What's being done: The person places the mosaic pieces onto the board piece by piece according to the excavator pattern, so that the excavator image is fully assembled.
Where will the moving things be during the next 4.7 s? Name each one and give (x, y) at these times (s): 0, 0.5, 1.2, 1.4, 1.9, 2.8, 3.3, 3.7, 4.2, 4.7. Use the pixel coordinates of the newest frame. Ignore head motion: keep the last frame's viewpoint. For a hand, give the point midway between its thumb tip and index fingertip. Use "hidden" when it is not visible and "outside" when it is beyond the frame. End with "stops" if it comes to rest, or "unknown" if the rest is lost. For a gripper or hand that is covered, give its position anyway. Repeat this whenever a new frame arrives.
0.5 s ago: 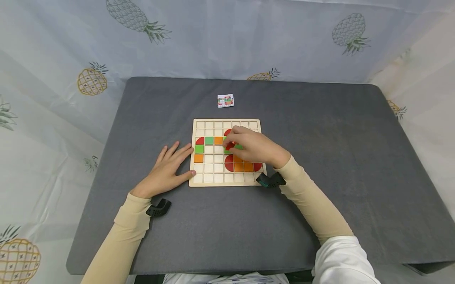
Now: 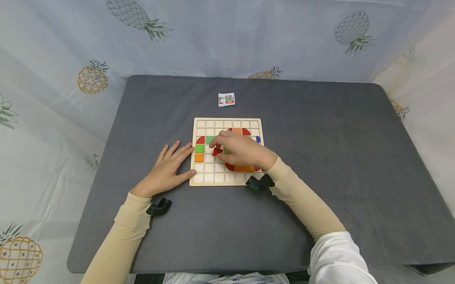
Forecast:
red quarter-circle tile: (217, 151) (210, 163) (208, 167) stops
red quarter-circle tile: hidden (285, 169) (285, 169) (285, 169) (285, 169) (285, 169) (279, 153) (277, 144) (269, 136) (245, 126)
right hand: (213, 153) (205, 163) (204, 167) (203, 167) (207, 164) (276, 146) (280, 145) (277, 146) (267, 138) (243, 129)

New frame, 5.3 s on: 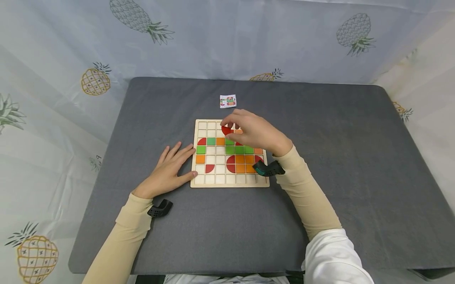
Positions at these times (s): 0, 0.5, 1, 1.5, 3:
red quarter-circle tile: (226, 130) (211, 141) (201, 159) (199, 167) (201, 168)
right hand: (224, 134) (208, 145) (197, 162) (195, 172) unknown

